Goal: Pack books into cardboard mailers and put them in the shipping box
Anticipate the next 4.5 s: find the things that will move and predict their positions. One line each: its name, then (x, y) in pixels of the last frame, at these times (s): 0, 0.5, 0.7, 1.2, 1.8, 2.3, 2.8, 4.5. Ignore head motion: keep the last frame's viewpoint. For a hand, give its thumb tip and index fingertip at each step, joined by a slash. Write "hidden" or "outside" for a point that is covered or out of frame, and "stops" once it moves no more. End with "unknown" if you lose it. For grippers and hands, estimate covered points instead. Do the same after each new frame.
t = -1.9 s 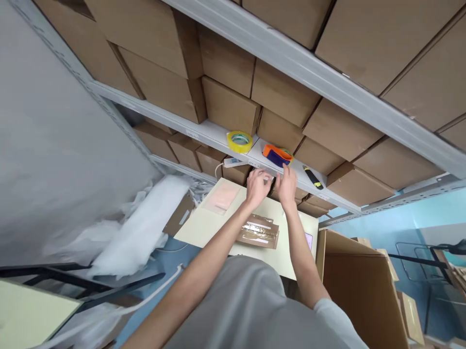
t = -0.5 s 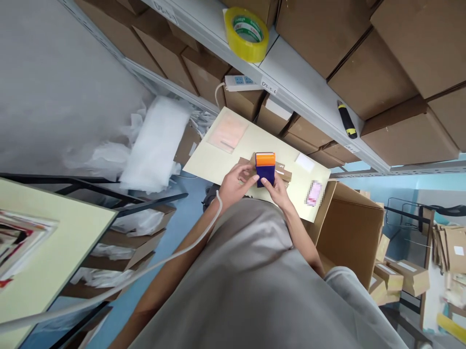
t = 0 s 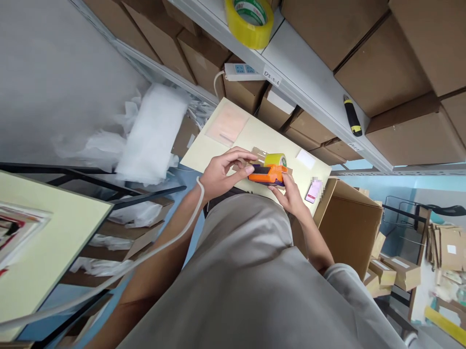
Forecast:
orange and blue tape dispenser: (269, 172) (277, 178) (277, 181) (275, 185) (266, 187) (275, 170) (273, 167) (305, 187)
small cardboard mailer box with white label: (261, 157) (261, 157) (261, 157) (261, 157) (261, 157) (256, 163) (259, 161) (272, 173)
left hand: (255, 168)/(257, 159) (260, 183)/(260, 179) (260, 185)/(258, 182) (258, 186)/(251, 182) (258, 178)/(254, 179) (243, 159)/(239, 162) (244, 162)/(241, 164) (250, 163)/(246, 163)
right hand: (268, 187)/(270, 176) (275, 193)/(273, 182) (276, 195)/(274, 185) (275, 200)/(272, 190) (266, 193)/(274, 194) (276, 177)/(283, 179) (270, 174)/(275, 176) (294, 188)/(296, 188)

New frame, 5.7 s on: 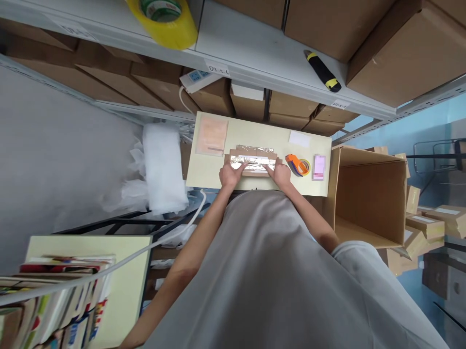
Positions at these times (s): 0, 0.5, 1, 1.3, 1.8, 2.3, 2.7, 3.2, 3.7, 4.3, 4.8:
small cardboard mailer box with white label: (254, 162) (254, 163) (254, 159) (254, 161) (253, 159) (252, 165) (249, 164) (250, 167) (253, 165) (249, 157) (246, 157)
pink book in translucent sleeve: (211, 136) (211, 136) (211, 136) (211, 136) (211, 136) (211, 136) (211, 136) (211, 136) (211, 136) (210, 134) (200, 122)
left hand: (247, 163)/(236, 164) (229, 159)/(227, 157) unknown
right hand: (265, 164)/(277, 162) (275, 161)/(274, 166) (277, 165)/(277, 177) (283, 150)/(278, 162) (290, 155)/(280, 160) (278, 160)/(279, 161) (262, 162)/(257, 157) (270, 153)/(266, 158) (271, 151)/(269, 156) (270, 155)/(269, 156) (261, 154)/(259, 157)

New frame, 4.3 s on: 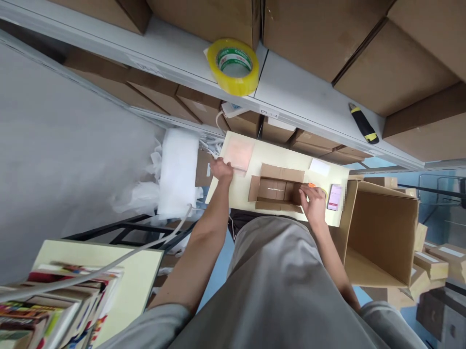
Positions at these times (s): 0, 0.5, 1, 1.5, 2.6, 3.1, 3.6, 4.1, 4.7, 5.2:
small cardboard mailer box with white label: (279, 189) (279, 190) (288, 201) (288, 201) (278, 185) (282, 188) (282, 187) (281, 183) (279, 190) (280, 190)
pink book in translucent sleeve: (238, 154) (237, 149) (296, 189) (301, 201) (288, 193) (295, 204) (295, 204) (295, 204) hidden hidden
left hand: (229, 162)/(227, 160) (227, 161)/(225, 159) (263, 190)/(269, 191) (277, 190)/(278, 186) (267, 187)/(273, 186) (260, 187)/(255, 173) (270, 205)/(267, 187) unknown
right hand: (300, 190)/(297, 189) (292, 189)/(288, 189) (301, 183)/(307, 168) (311, 190)/(303, 185) (292, 187)/(288, 188) (304, 191)/(306, 181) (293, 204)/(294, 194) (295, 190)/(307, 170) (300, 191)/(299, 190) (299, 189)/(299, 188)

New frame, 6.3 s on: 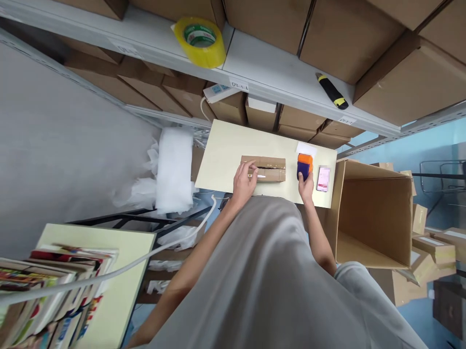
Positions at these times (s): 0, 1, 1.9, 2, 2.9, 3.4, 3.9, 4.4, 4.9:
orange and blue tape dispenser: (304, 167) (246, 172) (251, 179) (251, 179) (258, 177) (258, 162) (257, 163) (265, 165) (271, 167)
small cardboard mailer box with white label: (265, 170) (261, 164) (261, 164) (261, 164) (261, 164) (261, 164) (255, 166) (257, 165) (262, 167)
left hand: (256, 169)/(258, 162) (243, 169)/(240, 155) (251, 173)/(251, 174) (251, 173)/(251, 174) (249, 170)/(248, 173) (234, 165)/(234, 168) (243, 166)/(241, 170) (241, 166)/(240, 166) (245, 168)/(243, 168)
right hand: (300, 172)/(302, 172) (258, 185)/(258, 177) (265, 193)/(271, 189) (265, 193)/(273, 190) (266, 185)/(276, 187) (262, 169)/(278, 171) (260, 170)/(278, 170) (265, 173)/(277, 173) (266, 176)/(280, 174)

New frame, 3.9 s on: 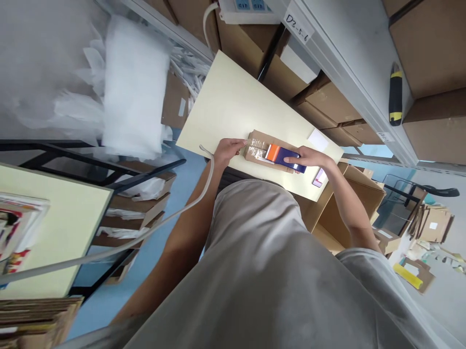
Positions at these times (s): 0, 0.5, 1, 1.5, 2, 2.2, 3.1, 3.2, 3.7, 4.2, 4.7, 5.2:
orange and blue tape dispenser: (285, 158) (285, 158) (285, 161) (284, 161) (320, 175) (315, 173) (308, 165) (303, 164) (303, 166) stops
small cardboard mailer box with white label: (268, 149) (272, 151) (276, 154) (276, 155) (277, 157) (276, 157) (267, 154) (266, 155) (269, 154) (271, 156) (271, 154) (276, 138)
left hand: (250, 142)/(246, 145) (250, 142)/(246, 141) (253, 147)/(250, 145) (256, 147)/(251, 145) (252, 147)/(250, 142) (253, 146)/(250, 142) (243, 142)/(240, 137) (242, 142)/(239, 136) (247, 144)/(240, 137) (258, 150)/(246, 142) (244, 145)/(241, 140) (238, 143)/(240, 137)
right hand: (280, 163)/(296, 166) (282, 167)/(291, 167) (281, 169)/(294, 170) (280, 169)/(293, 170) (316, 180)/(327, 183) (309, 179)/(321, 182) (305, 170)/(308, 168) (302, 169)/(305, 168) (301, 168)/(301, 167) (277, 157)/(287, 160) (289, 159)/(283, 166) (286, 160)/(285, 163)

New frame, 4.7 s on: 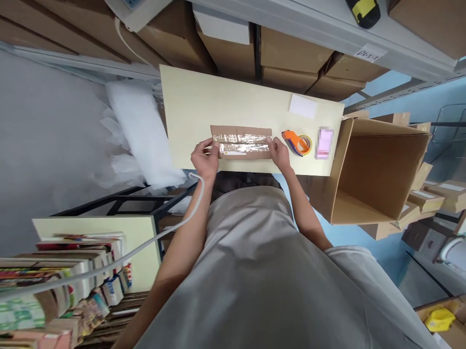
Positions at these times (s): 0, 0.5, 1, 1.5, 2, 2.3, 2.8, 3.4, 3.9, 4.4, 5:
orange and blue tape dispenser: (296, 143) (296, 143) (296, 143) (296, 143) (294, 142) (285, 147) (286, 138) (293, 154) (290, 182) (283, 188) (294, 153)
small cardboard mailer box with white label: (242, 142) (234, 124) (232, 137) (226, 129) stops
left hand: (217, 144)/(213, 139) (207, 145)/(206, 138) (213, 159)/(210, 151) (243, 163)/(238, 156) (254, 162)/(253, 154) (276, 163)/(274, 156) (285, 150)/(280, 149) (285, 144)/(281, 136) (280, 184)/(277, 182) (268, 187)/(267, 187) (242, 156)/(240, 158)
right hand: (269, 140)/(269, 149) (264, 142)/(267, 146) (261, 157)/(262, 157) (296, 155)/(302, 148) (290, 151)/(296, 145) (281, 157)/(281, 153) (286, 143)/(278, 146) (293, 164)/(293, 160) (294, 193)/(293, 184) (288, 198)/(294, 192) (291, 163)/(298, 161)

